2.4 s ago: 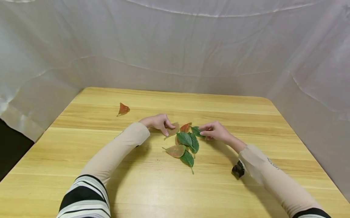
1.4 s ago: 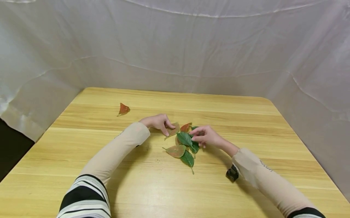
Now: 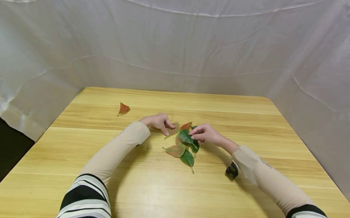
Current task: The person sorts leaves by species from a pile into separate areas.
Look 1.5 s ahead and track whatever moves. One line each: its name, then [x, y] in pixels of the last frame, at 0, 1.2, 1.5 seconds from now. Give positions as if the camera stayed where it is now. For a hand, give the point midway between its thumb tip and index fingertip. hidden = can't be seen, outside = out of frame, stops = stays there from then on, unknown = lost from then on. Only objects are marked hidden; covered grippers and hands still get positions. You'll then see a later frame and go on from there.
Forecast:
broad green leaf: [185, 137] [206, 123] [208, 118]
right hand: [191, 136] [212, 124] [214, 119]

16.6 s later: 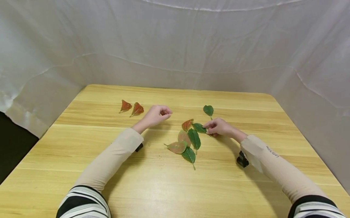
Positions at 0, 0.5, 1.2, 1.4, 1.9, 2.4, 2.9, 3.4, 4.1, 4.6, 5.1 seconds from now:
oval green leaf: [200, 128] [200, 128] [200, 128] [200, 128] [200, 128] [199, 127] [200, 128] [201, 127] [205, 121] [212, 114] [219, 109]

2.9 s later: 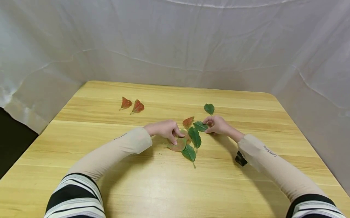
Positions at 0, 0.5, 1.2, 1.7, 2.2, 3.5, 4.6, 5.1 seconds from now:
oval green leaf: [201, 127] [202, 126] [206, 120] [213, 113] [220, 108] stops
right hand: [205, 128] [205, 129] [209, 122] [216, 115] [224, 109] [224, 110] [222, 111] [217, 116]

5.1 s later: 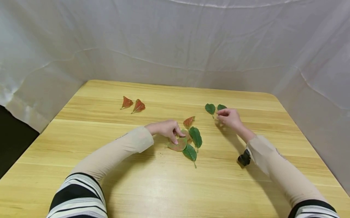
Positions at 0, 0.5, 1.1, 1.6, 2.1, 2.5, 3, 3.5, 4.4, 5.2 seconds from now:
left hand: [183, 141] [183, 141] [183, 141] [183, 141] [183, 140] [183, 140] [182, 139] [181, 139] [174, 142] [174, 141]
right hand: [218, 116] [213, 121] [207, 130] [204, 137] [201, 138] stops

